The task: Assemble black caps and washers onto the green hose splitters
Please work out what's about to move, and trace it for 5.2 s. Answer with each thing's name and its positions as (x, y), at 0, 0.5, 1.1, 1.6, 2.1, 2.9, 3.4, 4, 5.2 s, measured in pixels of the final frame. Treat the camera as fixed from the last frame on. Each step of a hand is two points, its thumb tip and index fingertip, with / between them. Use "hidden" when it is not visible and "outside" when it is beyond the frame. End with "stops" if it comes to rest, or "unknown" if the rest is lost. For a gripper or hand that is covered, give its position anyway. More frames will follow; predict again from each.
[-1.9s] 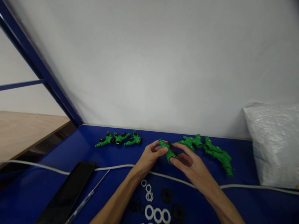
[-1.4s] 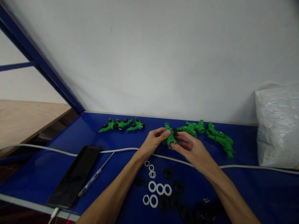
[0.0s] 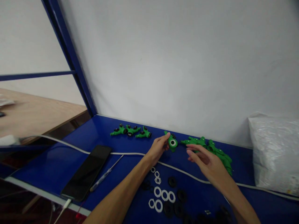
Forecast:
green hose splitter: (171, 141) (175, 140) (174, 143) (176, 147) (175, 147) (174, 149) stops
black threaded cap: (188, 220) (188, 219) (199, 159) (183, 146) (183, 147) (183, 149) (181, 149) (182, 152) (180, 151)
left hand: (170, 132)/(172, 141) (172, 135)/(173, 136) (176, 138)/(174, 140) (180, 140)/(177, 144) (179, 144)/(178, 140) (177, 144)/(174, 139) (174, 138)/(177, 140) (176, 141)/(178, 142) (176, 139)/(179, 142)
right hand: (187, 151)/(185, 148) outside/(183, 210) (196, 162)/(194, 155) (185, 151)/(184, 151) (185, 152)/(181, 144) (183, 153)/(181, 150) (181, 153)/(181, 147) (180, 155)/(177, 148) (181, 157)/(181, 145)

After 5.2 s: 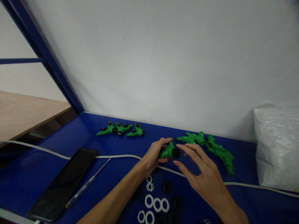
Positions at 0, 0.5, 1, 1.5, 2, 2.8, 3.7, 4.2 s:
green hose splitter: (168, 151) (168, 151) (168, 151) (170, 151) (168, 158) (163, 156) stops
black threaded cap: (176, 152) (176, 153) (177, 154) (179, 155) (179, 160) (174, 158) stops
left hand: (171, 139)/(175, 141) (171, 139)/(175, 141) (171, 140)/(174, 140) (172, 140)/(174, 137) (166, 145)/(165, 142) (162, 145)/(159, 140) (164, 147)/(164, 143) (162, 147)/(162, 142)
right hand: (177, 160)/(176, 146) (177, 160)/(175, 146) (176, 160)/(176, 149) (176, 160)/(177, 153) (176, 164)/(179, 161) (175, 166)/(170, 154) stops

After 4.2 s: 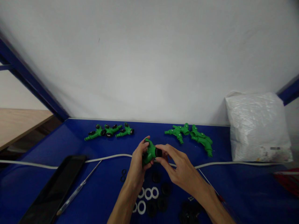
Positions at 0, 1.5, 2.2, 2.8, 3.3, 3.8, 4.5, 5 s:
left hand: (148, 142)/(149, 138) (148, 142)/(147, 137) (154, 145)/(148, 137) (154, 145)/(148, 137) (149, 141)/(149, 137) stops

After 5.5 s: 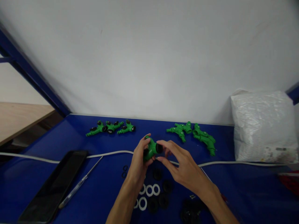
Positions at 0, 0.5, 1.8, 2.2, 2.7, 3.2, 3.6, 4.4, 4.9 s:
green hose splitter: (151, 149) (152, 150) (146, 129) (143, 131) (144, 133) (151, 138) (156, 142) stops
black threaded cap: (159, 148) (160, 149) (155, 127) (150, 129) (150, 130) (158, 136) (163, 141) stops
small white washer: hidden hidden (142, 176) (142, 176) (146, 173) (164, 145) (164, 142) stops
left hand: (149, 138)/(150, 135) (150, 139)/(152, 135) (145, 120)/(147, 116) (142, 122)/(147, 120) (143, 124)/(148, 122) (151, 127)/(157, 127) (156, 131)/(162, 131) stops
right hand: (160, 157)/(156, 144) (160, 156)/(157, 144) (151, 171)/(145, 167) (151, 178)/(142, 181) (147, 176)/(142, 174) (166, 150)/(165, 149) (166, 146)/(162, 143) (162, 149)/(159, 142) (166, 147)/(159, 141)

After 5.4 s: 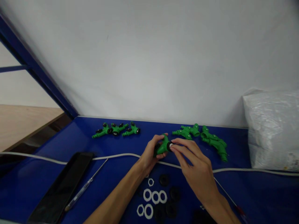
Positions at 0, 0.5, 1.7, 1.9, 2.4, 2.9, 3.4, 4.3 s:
green hose splitter: (163, 146) (164, 147) (167, 139) (168, 138) (167, 139) stops
left hand: (163, 135)/(168, 135) (165, 136)/(170, 134) (165, 136)/(168, 128) (169, 139)/(170, 132) (170, 139)/(168, 135) (171, 140)/(170, 135) (169, 140)/(170, 135) (169, 138)/(167, 135)
right hand: (175, 149)/(169, 148) (176, 147)/(173, 149) (174, 146)/(172, 142) (172, 146)/(173, 140) (171, 146)/(172, 141) (171, 148)/(173, 145) (171, 147)/(173, 145) (170, 147)/(170, 143)

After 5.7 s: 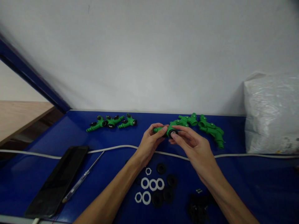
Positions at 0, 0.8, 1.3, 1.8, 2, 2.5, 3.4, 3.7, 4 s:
right hand: (172, 134)/(171, 128) (171, 135)/(172, 130) (171, 136)/(172, 132) (173, 134)/(172, 128) (171, 136)/(171, 131) (168, 139)/(171, 137) (171, 135)/(171, 129) (171, 135)/(171, 128) (172, 135)/(173, 128)

